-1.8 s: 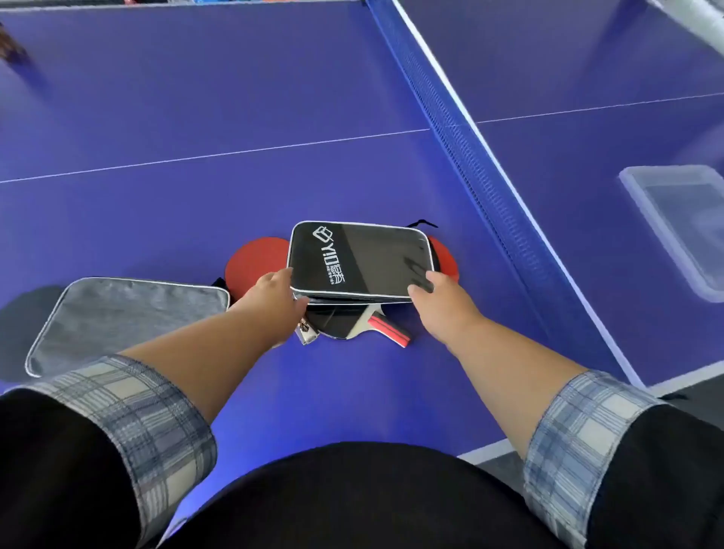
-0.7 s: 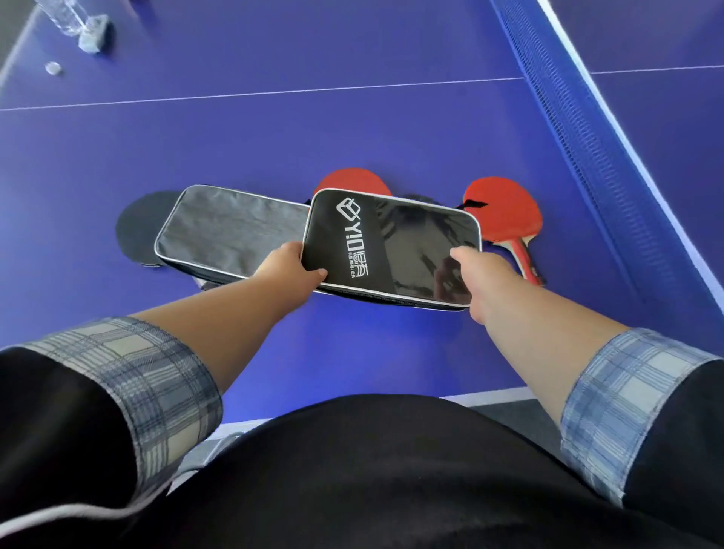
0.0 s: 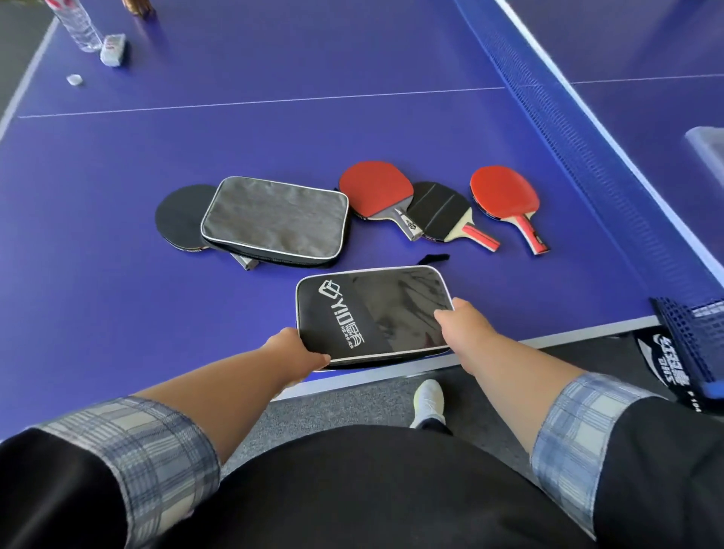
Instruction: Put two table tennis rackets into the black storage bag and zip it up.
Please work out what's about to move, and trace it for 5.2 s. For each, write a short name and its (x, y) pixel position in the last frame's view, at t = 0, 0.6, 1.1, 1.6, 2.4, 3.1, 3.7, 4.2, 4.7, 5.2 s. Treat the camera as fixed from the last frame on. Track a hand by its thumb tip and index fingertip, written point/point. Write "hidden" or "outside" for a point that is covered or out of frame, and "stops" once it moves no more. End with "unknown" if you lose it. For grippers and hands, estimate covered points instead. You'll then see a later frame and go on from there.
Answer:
black racket bag with clear window: (374, 316) (374, 310) (367, 290) (366, 299) (349, 290) stops
striped black racket with red handle: (441, 213) (441, 213) (441, 213) (441, 213) (441, 213) (446, 210) (472, 206) (422, 225) (369, 310) (375, 321)
left hand: (328, 356)/(307, 351) (305, 263)/(307, 272) (333, 247)/(313, 207) (352, 299)/(347, 252) (440, 265)/(434, 229) (441, 236)/(431, 223) (447, 206)/(418, 213) (394, 216)/(386, 224) (340, 328)/(327, 326) (339, 343)/(327, 354)
right hand: (441, 314)/(441, 312) (458, 231)/(450, 241) (407, 238)/(420, 204) (404, 274)/(408, 241) (487, 264)/(497, 246) (480, 245)/(484, 240) (520, 238)/(529, 233) (488, 242)/(476, 236) (430, 297)/(427, 276) (440, 301)/(435, 281)

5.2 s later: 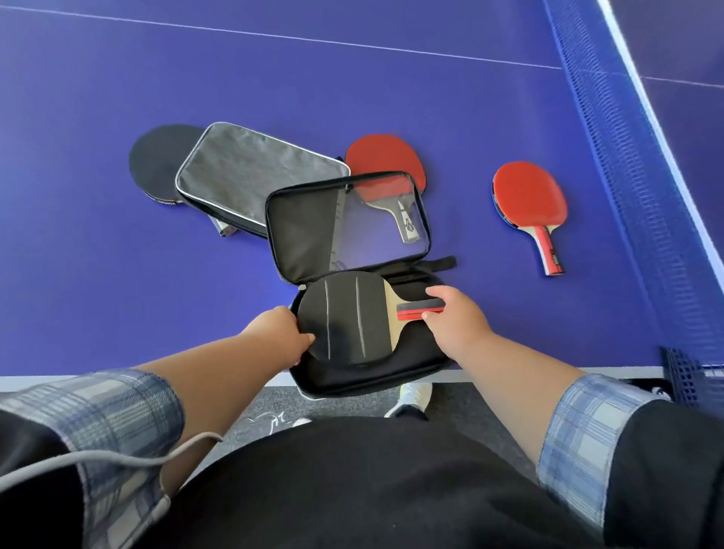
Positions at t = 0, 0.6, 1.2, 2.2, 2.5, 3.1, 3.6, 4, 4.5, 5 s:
striped black racket with red handle: (353, 317) (329, 311) (314, 328) stops
red racket with gray handle: (386, 171) (386, 171) (386, 171) (401, 161) (431, 147) (439, 165) (420, 146) (346, 209) (314, 298) (308, 326)
left hand: (307, 336)/(293, 344) (275, 309)/(264, 306) (348, 178)/(346, 167) (408, 132)/(378, 118) (446, 111)/(418, 94) (446, 117)/(415, 95) (417, 87)/(377, 59) (304, 166)/(294, 157) (274, 324)/(265, 317) (270, 354)/(259, 358)
right hand: (428, 311)/(428, 286) (397, 319)/(401, 289) (455, 223)/(446, 214) (418, 232)/(422, 224) (439, 233)/(439, 219) (460, 258)/(455, 251) (471, 241)/(460, 234) (410, 279)/(403, 272) (396, 268)/(406, 251) (365, 274)/(373, 257)

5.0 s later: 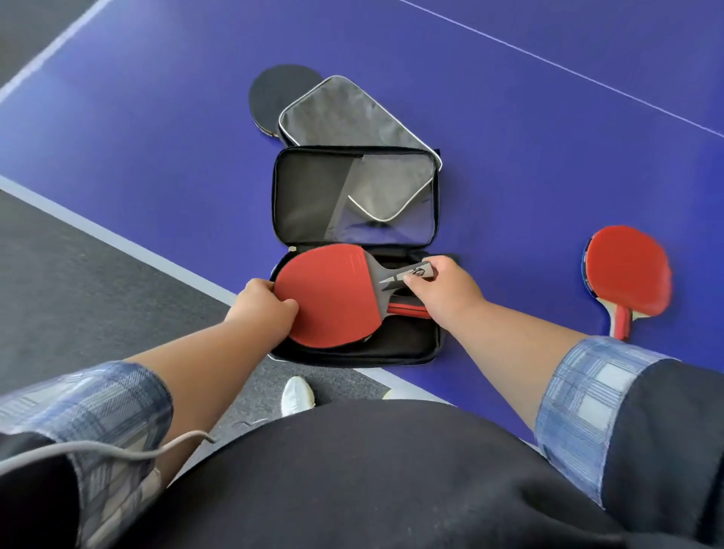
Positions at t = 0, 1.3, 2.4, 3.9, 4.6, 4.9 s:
black racket bag with clear window: (356, 240) (356, 240) (341, 297) (354, 278) (350, 273) (348, 275)
red racket with gray handle: (334, 294) (326, 291) (349, 280) (364, 267) stops
left hand: (289, 303)/(279, 302) (287, 248)/(260, 254) (271, 337)/(306, 295) (296, 212)/(316, 216) (269, 239)/(270, 243) (258, 287)/(257, 290)
right hand: (408, 272)/(424, 259) (393, 302)/(421, 249) (457, 330)/(428, 335) (305, 253)/(335, 225) stops

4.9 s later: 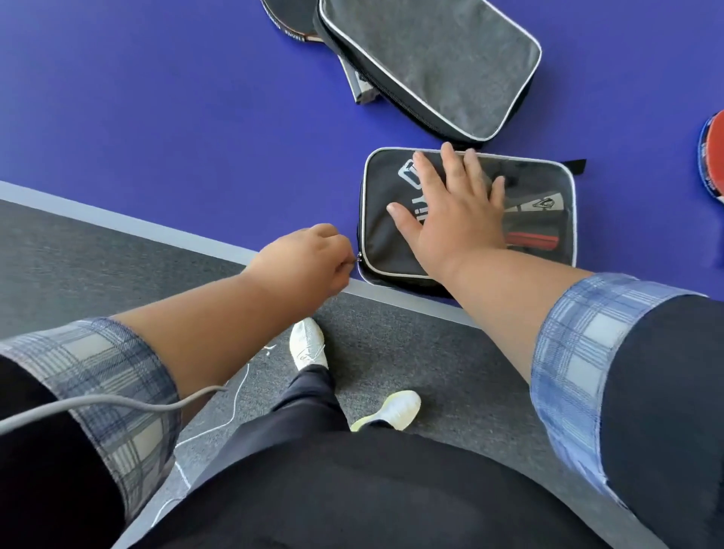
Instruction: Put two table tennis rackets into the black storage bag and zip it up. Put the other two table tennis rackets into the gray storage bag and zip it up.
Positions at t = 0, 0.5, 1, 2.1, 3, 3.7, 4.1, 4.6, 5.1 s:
black racket bag with clear window: (467, 222) (483, 237) (493, 234) (466, 219) (483, 213) (480, 214) (488, 217) (518, 230) outside
striped black racket with red handle: (529, 240) (529, 240) (529, 240) (529, 240) (529, 240) (529, 240) (535, 232) (570, 257) outside
red racket with gray handle: (520, 207) (520, 207) (520, 207) (520, 207) (520, 207) (520, 207) (517, 196) (553, 212) outside
left hand: (349, 256)/(343, 260) (392, 294)/(394, 302) (379, 286)/(397, 283) (475, 223)/(491, 188) (493, 239)/(502, 207) (491, 240)/(504, 207) (433, 192)/(426, 127) (422, 216)/(412, 187) (721, 182)/outside
right hand: (394, 204)/(420, 156) (454, 239)/(443, 238) (395, 287)/(384, 304) (574, 300)/(561, 326) (589, 184)/(581, 203) (552, 154)/(548, 159) (572, 215)/(566, 238) (606, 228)/(612, 248) outside

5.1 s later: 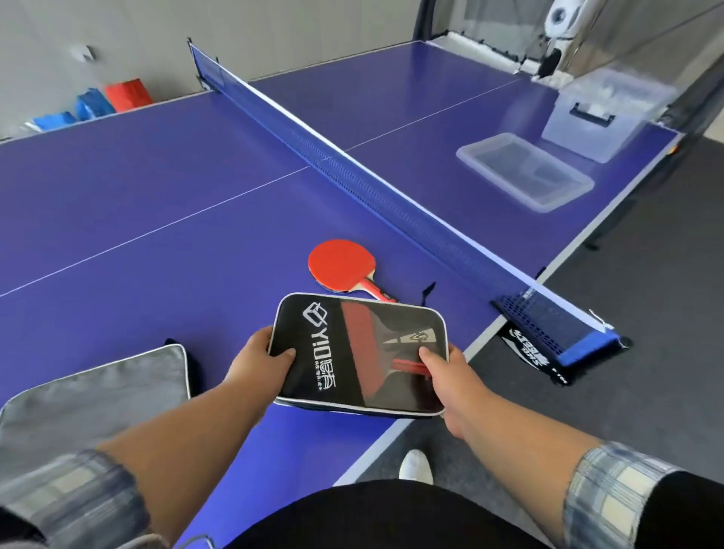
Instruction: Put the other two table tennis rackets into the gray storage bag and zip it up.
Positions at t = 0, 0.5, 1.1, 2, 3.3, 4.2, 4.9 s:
black racket bag with clear window: (360, 354) (438, 290) (445, 285) (431, 274) stops
gray racket bag: (96, 402) (96, 402) (96, 402) (96, 402) (204, 396) (277, 424) (239, 385)
striped black racket with red handle: (405, 367) (464, 310) (457, 310) hidden (458, 306) stops
red racket with gray handle: (365, 349) (443, 279) (445, 278) hidden (443, 279) stops
left hand: (290, 348)/(286, 329) (392, 258)/(393, 252) (404, 264)/(392, 238) (201, 416)/(164, 399) (131, 469)/(125, 474) (196, 454)/(153, 469) (193, 415)/(175, 379)
right hand: (418, 346)/(427, 343) (471, 320)/(479, 313) (474, 315)/(480, 314) (248, 347)/(252, 326) (265, 376)/(265, 371) (315, 345)/(319, 336) (262, 349)/(276, 307)

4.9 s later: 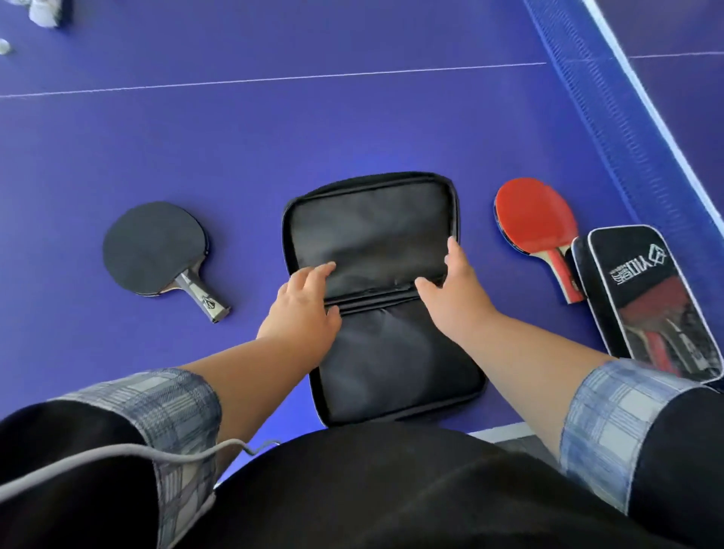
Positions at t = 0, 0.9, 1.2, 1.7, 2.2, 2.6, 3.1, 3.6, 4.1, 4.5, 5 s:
gray racket bag: (382, 300) (376, 278) stops
red racket with red handle: (536, 218) (535, 216) (531, 213) (461, 215) (367, 326) (370, 348) (374, 350) (376, 374) stops
black racket with gray handle: (156, 249) (156, 249) (156, 249) (156, 249) (156, 249) (156, 249) (156, 249) (156, 249) (155, 248) (207, 272) (356, 320)
left hand: (333, 305)/(329, 261) (516, 236)/(495, 220) (517, 216)/(518, 231) (451, 225)/(437, 223) (324, 327)/(322, 332) (327, 362)/(325, 374) (326, 359)/(317, 358) (182, 331)/(171, 325) (122, 264)/(139, 276) (145, 249)/(153, 251) (318, 336)/(311, 334)
right hand: (421, 277)/(452, 237) (556, 284)/(561, 267) (566, 297)/(556, 254) (522, 272)/(517, 257) (447, 346)/(430, 314) (444, 348)/(427, 332) (421, 331)/(414, 307) (237, 310)/(248, 291) (197, 305)/(209, 299) (273, 314)/(270, 297) (439, 293)/(439, 268)

